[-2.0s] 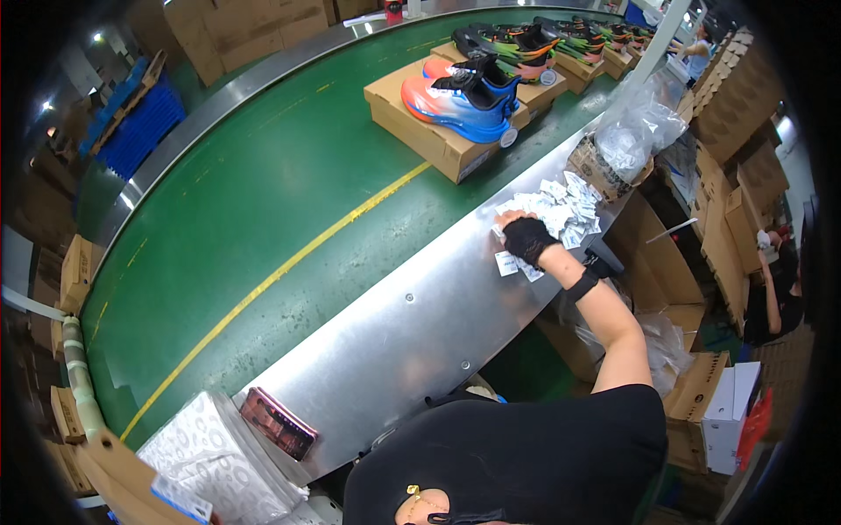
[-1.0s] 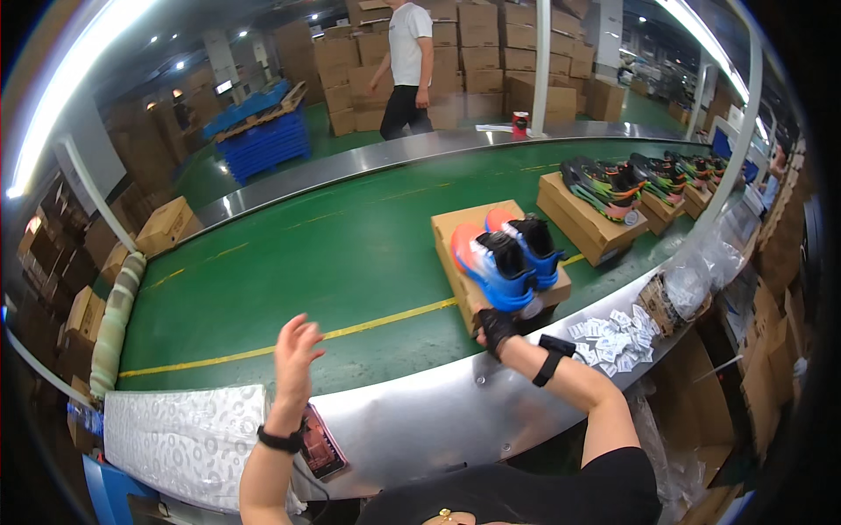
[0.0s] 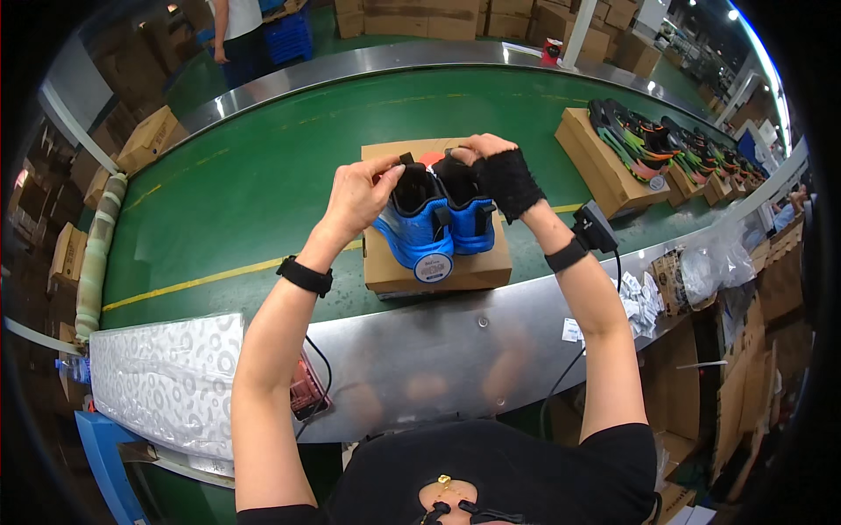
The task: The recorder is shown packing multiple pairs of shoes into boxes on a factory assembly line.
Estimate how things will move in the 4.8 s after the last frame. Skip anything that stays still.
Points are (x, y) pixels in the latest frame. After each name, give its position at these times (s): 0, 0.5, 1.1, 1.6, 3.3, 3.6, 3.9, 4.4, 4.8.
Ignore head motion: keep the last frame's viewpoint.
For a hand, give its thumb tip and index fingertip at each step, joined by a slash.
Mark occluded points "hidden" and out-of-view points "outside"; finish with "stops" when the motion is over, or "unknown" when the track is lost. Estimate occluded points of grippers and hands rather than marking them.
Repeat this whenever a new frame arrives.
brown cardboard shoe box: (434, 236) (425, 227) (402, 212) (412, 192) (398, 175) (401, 189) (395, 214) stops
blue and orange sneaker with tag: (413, 220) (405, 221) (440, 380) stops
blue and orange sneaker: (465, 206) (449, 194) (441, 326) (449, 326) stops
left hand: (400, 171)/(395, 161) (367, 224)/(370, 232) (356, 203)/(358, 232) (426, 189)/(424, 180) (408, 179)/(399, 162) (424, 179)/(409, 182) (331, 257)/(307, 227) (318, 288)/(312, 267) (218, 393)/(194, 386)
right hand: (457, 157)/(463, 150) (449, 219)/(454, 178) (487, 372)/(465, 358) (470, 252)/(487, 207) (447, 229)/(465, 212) (507, 223)/(497, 234) (567, 212)/(548, 210) (454, 207)/(459, 183) (431, 281)/(417, 273)

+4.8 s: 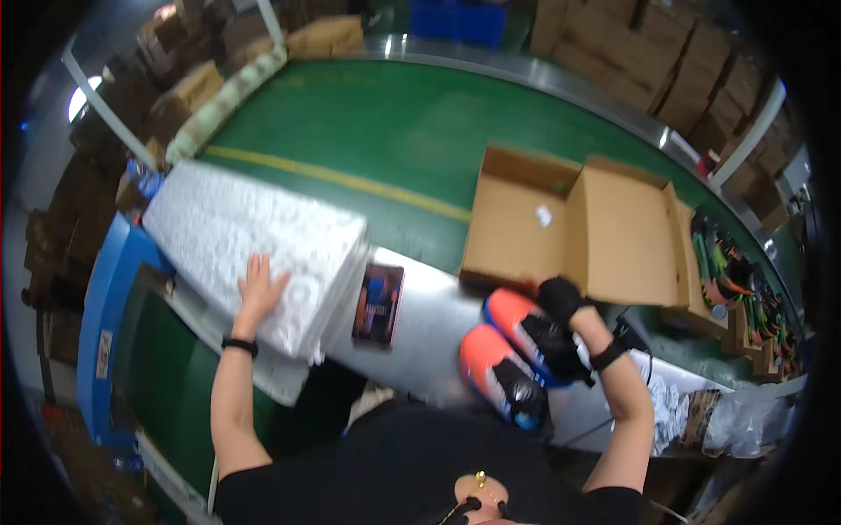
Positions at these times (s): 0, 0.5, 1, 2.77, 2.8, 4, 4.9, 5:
brown cardboard shoe box: (539, 223) (529, 222) (494, 269) (494, 269) (494, 269) (494, 269) (494, 269) (496, 221)
blue and orange sneaker with tag: (503, 379) (503, 379) (503, 379) (523, 211) (512, 212) hidden hidden hidden
blue and orange sneaker: (535, 337) (535, 337) (535, 337) (535, 337) (535, 337) (539, 342) (482, 190) (476, 181)
patterned white tissue sheet: (263, 249) (251, 258) (498, 179) (591, 217) (592, 214) (554, 220) stops
left hand: (285, 277)/(264, 258) (203, 226)/(202, 229) (487, 119)/(502, 101) (412, 209)/(418, 193) (424, 209)/(431, 190) (506, 350)/(537, 301) (460, 173)/(470, 192) (464, 159)/(474, 181)
right hand: (535, 292)/(526, 279) (529, 294)/(520, 268) (524, 196)/(529, 165) (535, 220)/(538, 230) (522, 218)/(525, 227) (564, 346)/(566, 329) (542, 285)/(527, 293) (532, 291)/(518, 296)

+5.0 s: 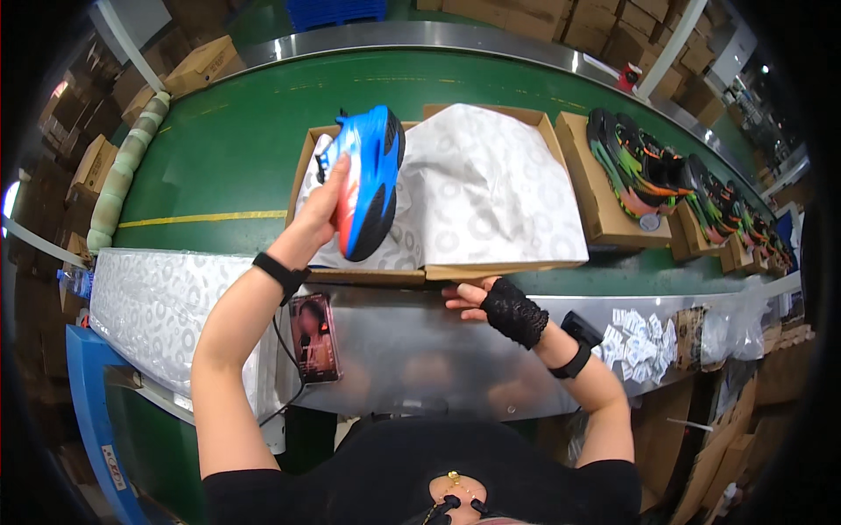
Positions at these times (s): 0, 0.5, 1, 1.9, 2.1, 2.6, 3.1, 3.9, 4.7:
brown cardboard shoe box: (401, 217) (418, 190) (424, 191) (127, 315) (146, 416) (174, 492) (174, 492) hidden hidden
blue and orange sneaker: (364, 181) (437, 197) hidden hidden hidden hidden hidden hidden hidden
brown cardboard shoe box: (605, 194) (605, 194) (605, 194) (587, 190) (586, 183) (524, 220) (511, 225) (511, 225) (505, 217)
black and green sneaker with tag: (624, 168) (624, 168) (624, 168) (613, 170) (610, 163) (534, 189) (524, 191) (458, 387) (466, 387)
black and green sneaker: (660, 161) (660, 161) (660, 161) (646, 158) (645, 150) (584, 185) (570, 180) (474, 326) (482, 331)
left hand: (346, 160)/(368, 177) (358, 172)/(368, 181) (366, 211)/(367, 226) (113, 378)/(129, 347) (136, 435)/(154, 419) (222, 287)/(229, 271) (247, 308)/(254, 298) (422, 228)/(416, 227) (407, 235)/(405, 216)
right hand: (462, 283)/(450, 288) (488, 227)/(495, 194) (484, 246)/(465, 223) (612, 232)/(610, 234) (613, 214)/(605, 221) (511, 265)/(503, 275) (555, 193)/(566, 186) (538, 380)/(540, 373) (623, 263)/(619, 252)

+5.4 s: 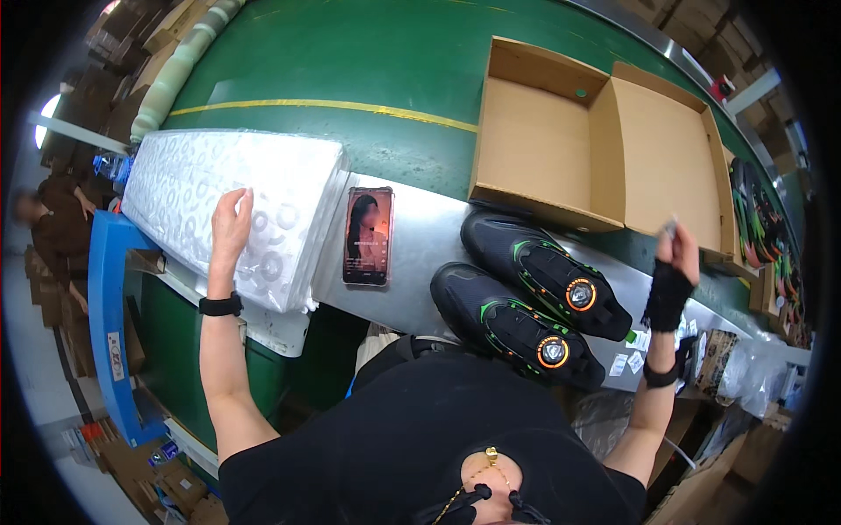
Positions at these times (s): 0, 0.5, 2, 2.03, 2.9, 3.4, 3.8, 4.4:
black and green sneaker with tag: (515, 325) (515, 325) (515, 325) (515, 325) (504, 313) (567, 126) (457, 158) hidden
small white desiccant packet: (670, 227) (509, 145) hidden hidden hidden hidden hidden hidden
patterned white tissue sheet: (234, 210) (233, 208) (601, 142) (606, 150) (622, 149) (611, 143) (607, 115) (607, 134)
left hand: (256, 195)/(250, 191) (242, 210)/(236, 207) (481, 125)/(465, 99) (473, 122)/(456, 96) (435, 105)/(441, 109) (378, 98)/(377, 101) (528, 106)/(519, 103) (547, 214)/(549, 173)
right hand: (655, 240)/(669, 223) (566, 225)/(540, 201) (747, 236)/(752, 236) (749, 250)/(755, 250) (542, 369)/(564, 368) (589, 145)/(586, 170) (466, 171)/(486, 160) (590, 333)/(598, 319)

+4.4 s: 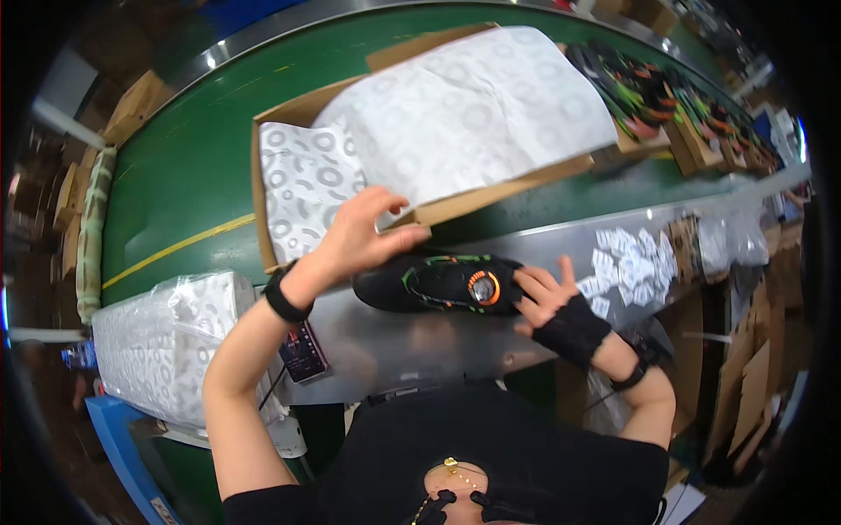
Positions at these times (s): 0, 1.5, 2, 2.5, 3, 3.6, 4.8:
brown cardboard shoe box: (355, 171) (341, 165) (333, 159) (353, 157) (110, 340) (194, 493) hidden
black and green sneaker: (444, 285) (355, 154) hidden hidden hidden hidden hidden
brown cardboard shoe box: (633, 144) (633, 144) (633, 144) (633, 144) (569, 111) (496, 165) (468, 146)
black and green sneaker with tag: (618, 94) (618, 94) (618, 94) (618, 94) (588, 85) (485, 120) (440, 352)
black and green sneaker: (649, 89) (649, 89) (649, 89) (649, 89) (618, 69) (551, 103) (418, 288)
left hand: (416, 243)/(400, 203) (316, 162)/(329, 172) (283, 197)/(303, 217) (268, 189)/(298, 183) (142, 424)/(123, 403) (140, 385)/(151, 365) (288, 266)/(299, 253)
right hand: (524, 319)/(524, 302) (444, 187)/(455, 153) (413, 205)/(384, 189) (446, 170)/(421, 142) (595, 138)/(594, 150) (489, 200)/(492, 202) (505, 290)/(507, 284)

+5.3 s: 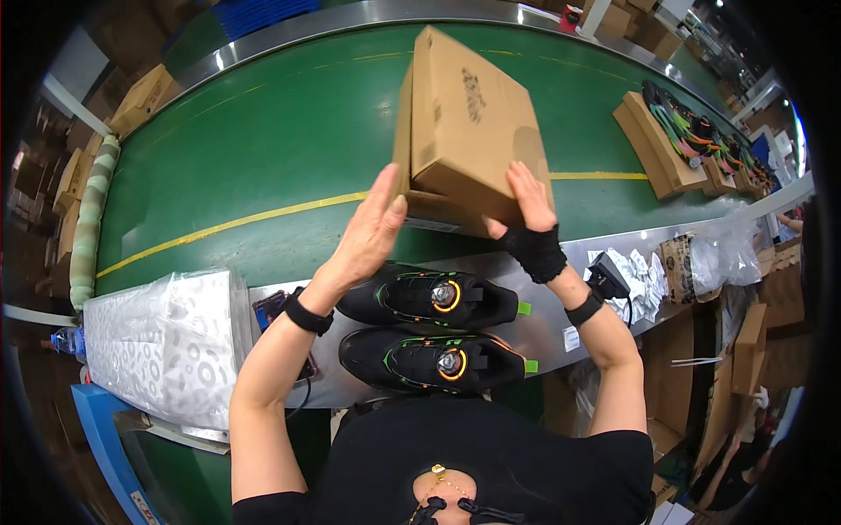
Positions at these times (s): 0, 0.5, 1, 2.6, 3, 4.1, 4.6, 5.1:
brown cardboard shoe box: (467, 138) (442, 162) (357, 190) stops
black and green sneaker with tag: (431, 361) (431, 361) (431, 361) (431, 361) (431, 361) (337, 238) (328, 250) (328, 250)
patterned white tissue sheet: hidden (167, 359) (173, 365) (459, 145) (431, 154) (427, 147) (422, 161) (433, 165)
left hand: (399, 206)/(381, 171) (400, 244)/(387, 226) (176, 344)/(160, 340) (307, 185)/(279, 168) (307, 202)/(306, 200) (366, 189)/(356, 172) (396, 210)/(367, 196) (422, 342)/(405, 269)
right hand: (494, 218)/(508, 174) (591, 276)/(592, 276) (593, 278)/(593, 279) (679, 160)/(692, 165) (525, 337)/(531, 324) (360, 230)/(363, 225) (502, 204)/(505, 176) (505, 194)/(509, 175)

